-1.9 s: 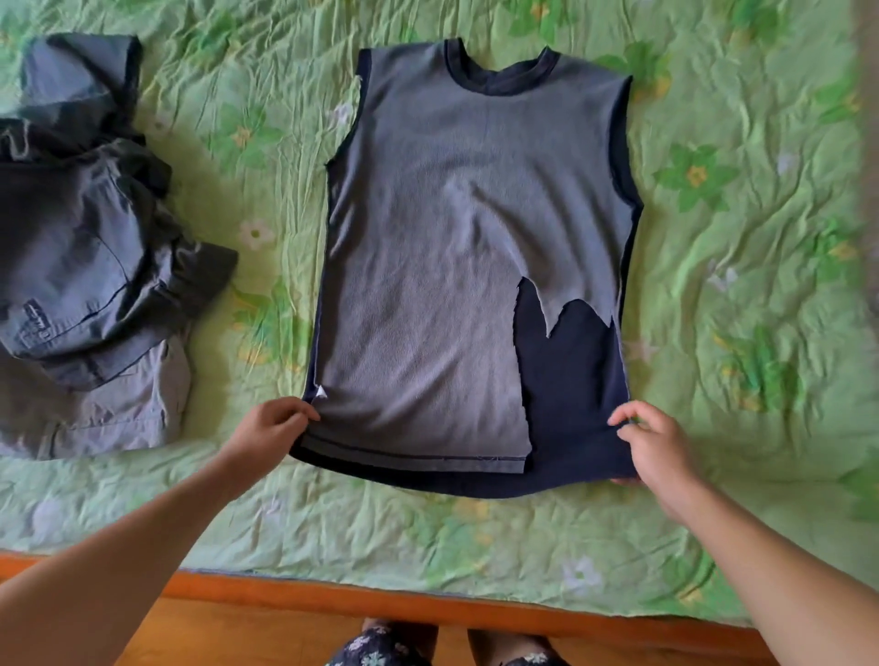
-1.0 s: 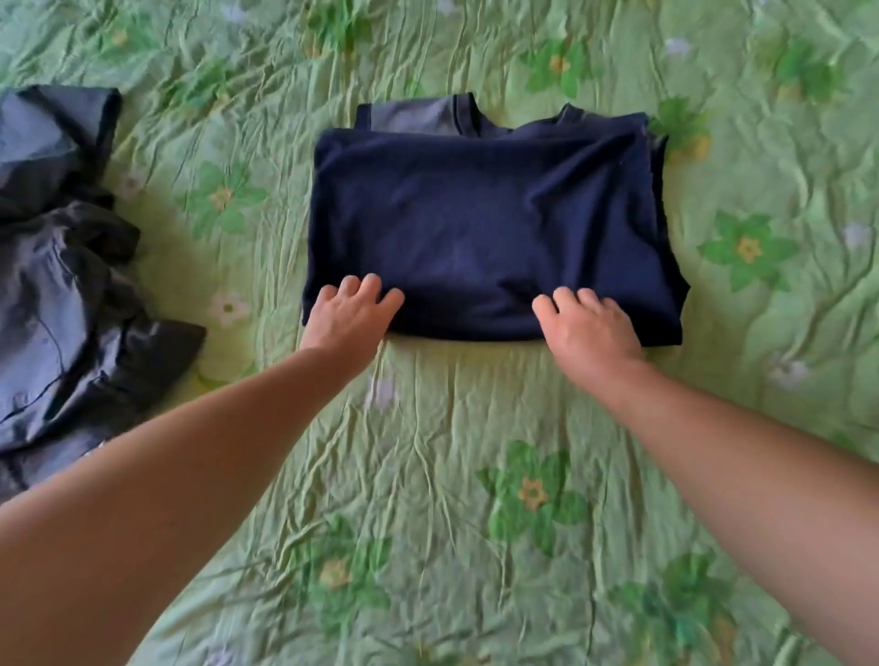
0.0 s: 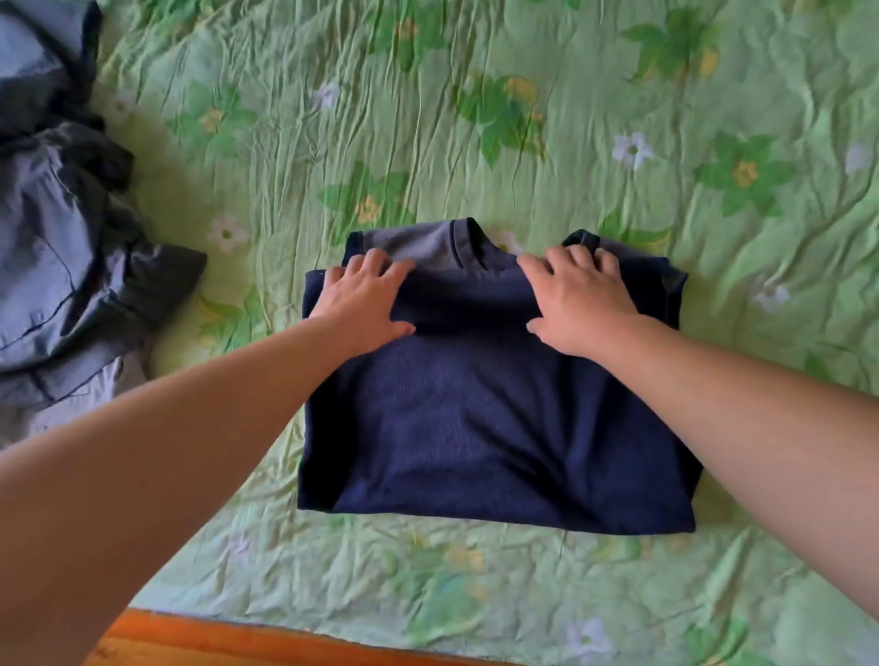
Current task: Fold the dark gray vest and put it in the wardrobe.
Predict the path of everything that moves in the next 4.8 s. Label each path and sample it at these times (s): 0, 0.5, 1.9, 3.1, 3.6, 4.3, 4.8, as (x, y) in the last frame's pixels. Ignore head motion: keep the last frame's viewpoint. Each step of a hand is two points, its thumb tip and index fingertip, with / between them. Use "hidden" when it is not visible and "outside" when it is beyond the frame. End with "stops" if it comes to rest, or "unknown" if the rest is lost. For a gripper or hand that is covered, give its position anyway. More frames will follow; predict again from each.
dark gray and navy vest: (494, 384) (497, 381) (505, 357) (535, 383) (590, 378) (582, 378) (501, 344)
left hand: (412, 330)/(405, 268) (392, 362)/(409, 335) (395, 371)/(356, 307) (502, 469)/(483, 428) (673, 511)/(659, 461) (529, 467)/(495, 422) (408, 320)/(356, 259)
right hand: (533, 322)/(532, 266) (571, 361)/(547, 323) (520, 405)/(517, 339) (472, 287)/(475, 278) (640, 294)/(661, 280) (585, 285)/(611, 253) (587, 342)/(648, 278)

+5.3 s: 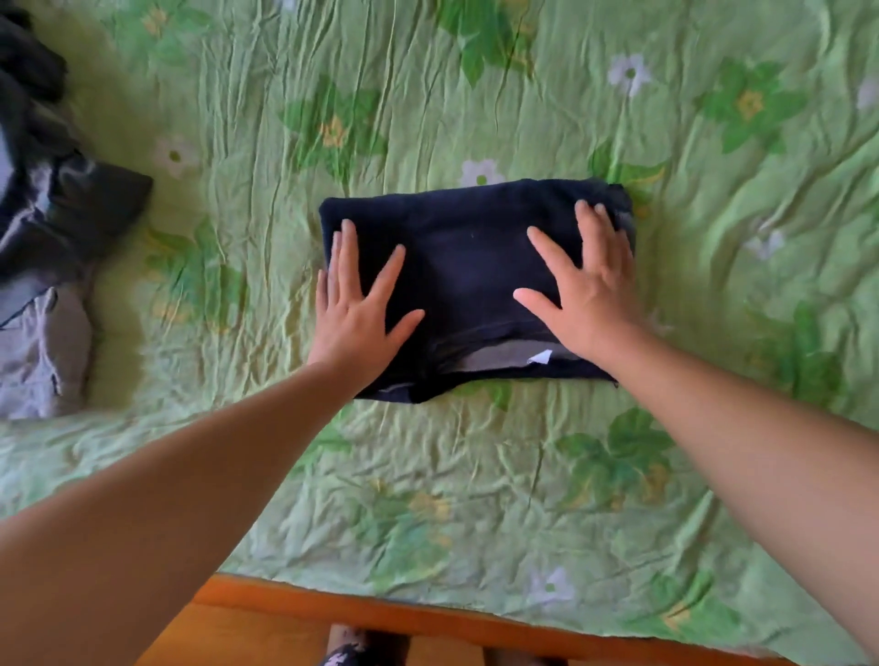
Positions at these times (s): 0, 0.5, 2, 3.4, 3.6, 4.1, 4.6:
dark gray and navy vest: (470, 288) (491, 298) hidden hidden hidden hidden hidden
left hand: (416, 309)/(398, 246) (386, 298)/(397, 252) unknown
right hand: (520, 288)/(541, 226) (583, 294)/(567, 257) unknown

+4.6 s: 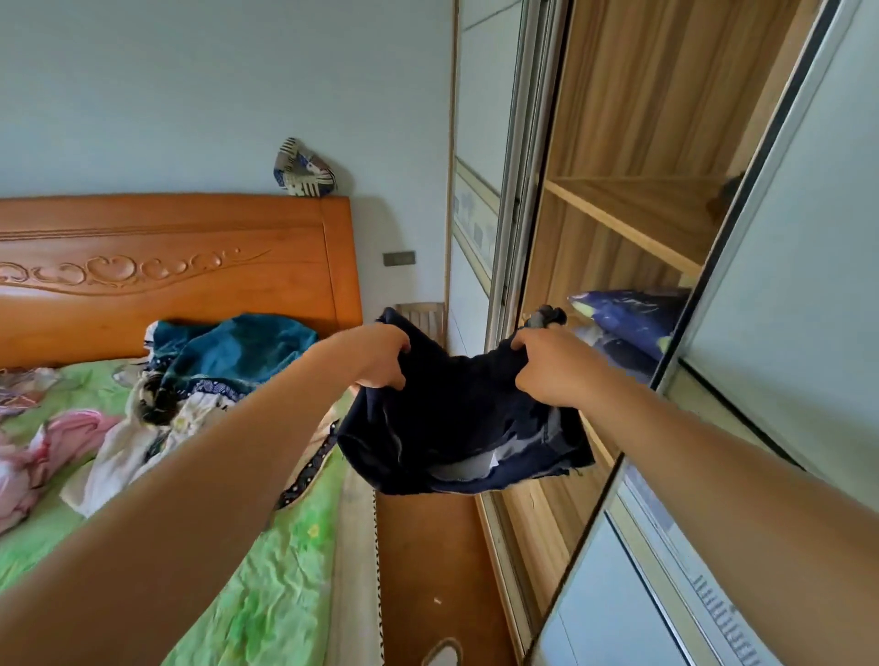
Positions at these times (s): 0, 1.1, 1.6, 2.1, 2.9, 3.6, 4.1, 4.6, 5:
dark gray and navy vest: (461, 416) (627, 174) (728, 161) (830, 154) (825, 178) outside (871, 178) (840, 161) (838, 176)
left hand: (398, 378)/(409, 342) (574, 146)/(598, 130) (674, 130)/(707, 114) (750, 125)/(766, 115) (812, 144)/(854, 152) (847, 118)/(877, 116) (842, 142)/(869, 143) (796, 143)/(848, 127) (795, 156)/(837, 148)
right hand: (530, 370)/(516, 339) (729, 134)/(731, 135) (861, 110)/(875, 104) outside outside outside (863, 142)/outside (867, 132)/outside outside

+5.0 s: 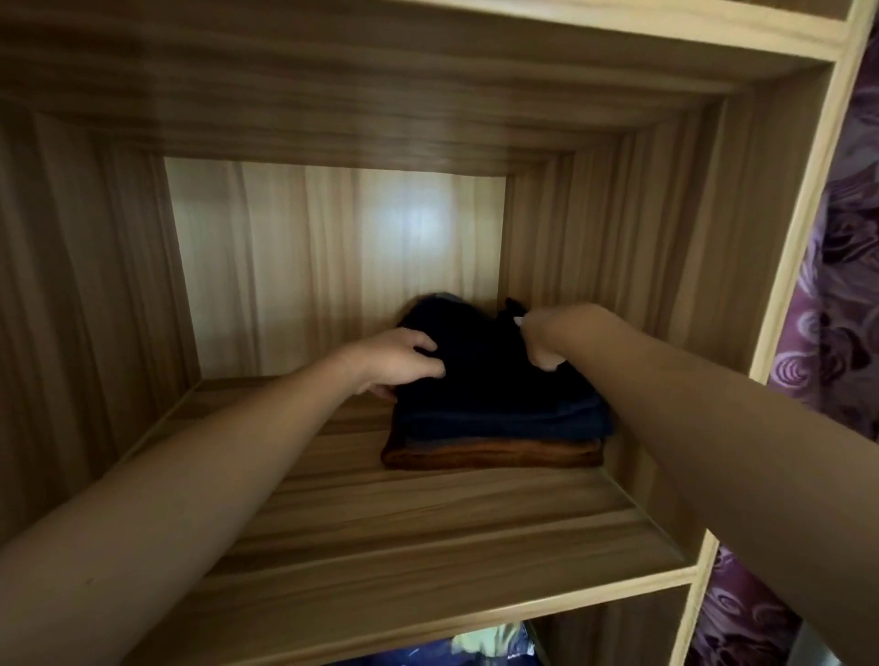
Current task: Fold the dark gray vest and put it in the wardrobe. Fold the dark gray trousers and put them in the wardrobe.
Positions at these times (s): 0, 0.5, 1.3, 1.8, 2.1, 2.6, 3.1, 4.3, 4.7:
left hand: (445, 369)/(438, 344) (452, 340)/(445, 339) (472, 343)/(449, 338) (448, 428)/(426, 395) (420, 541)/(386, 487) (509, 664)/(492, 588) outside unknown
right hand: (554, 357)/(536, 337) (467, 338)/(480, 331) (475, 340)/(493, 343) (505, 437)/(503, 390) (555, 531)/(537, 466) outside/(657, 659) unknown

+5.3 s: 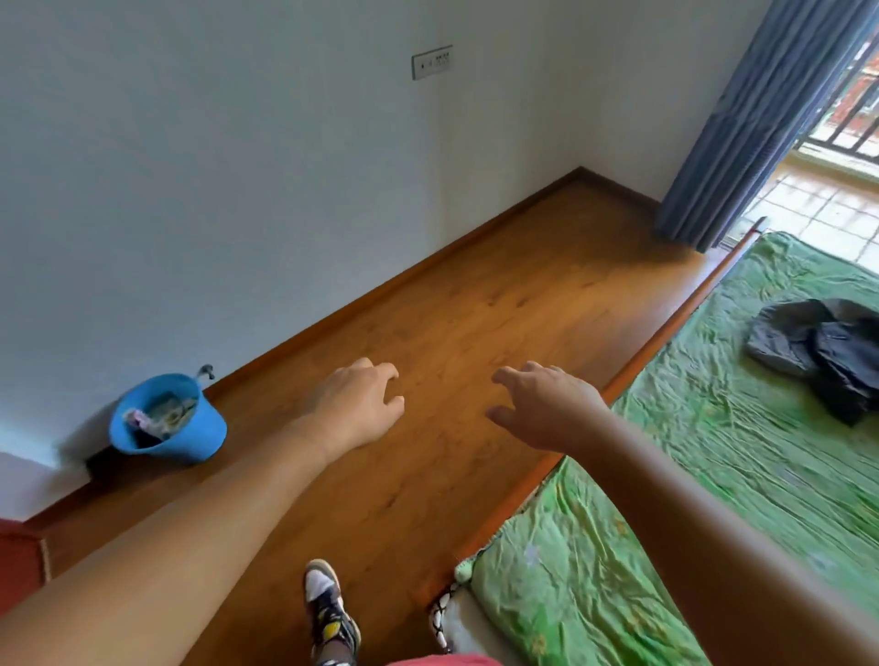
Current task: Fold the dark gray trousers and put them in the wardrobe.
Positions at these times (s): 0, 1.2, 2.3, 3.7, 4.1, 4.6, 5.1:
dark gray trousers: (845, 364) (845, 364) (845, 364) outside outside outside outside
left hand: (405, 391)/(399, 363) (517, 204)/(525, 197) (802, 219)/(811, 224) (849, 323)/(862, 326) outside outside outside
right hand: (483, 407)/(493, 376) (568, 233)/(586, 239) (831, 245)/(846, 264) outside/(877, 379) outside outside outside

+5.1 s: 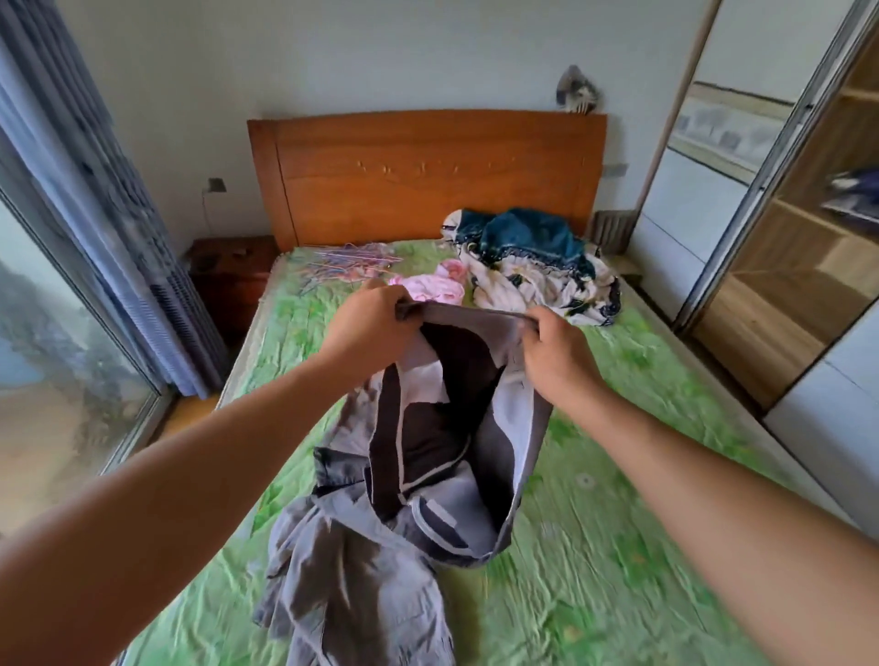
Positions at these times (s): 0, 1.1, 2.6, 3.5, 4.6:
dark gray trousers: (450, 433) (518, 390) (704, 324) (682, 363) (690, 368)
left hand: (412, 314)/(407, 314) (519, 227)/(552, 232) (610, 167)/(638, 151) (757, 184)/(772, 194) (711, 159)/(739, 41)
right hand: (521, 318)/(519, 325) (627, 395)/(627, 388) outside (801, 204)/(800, 195) outside

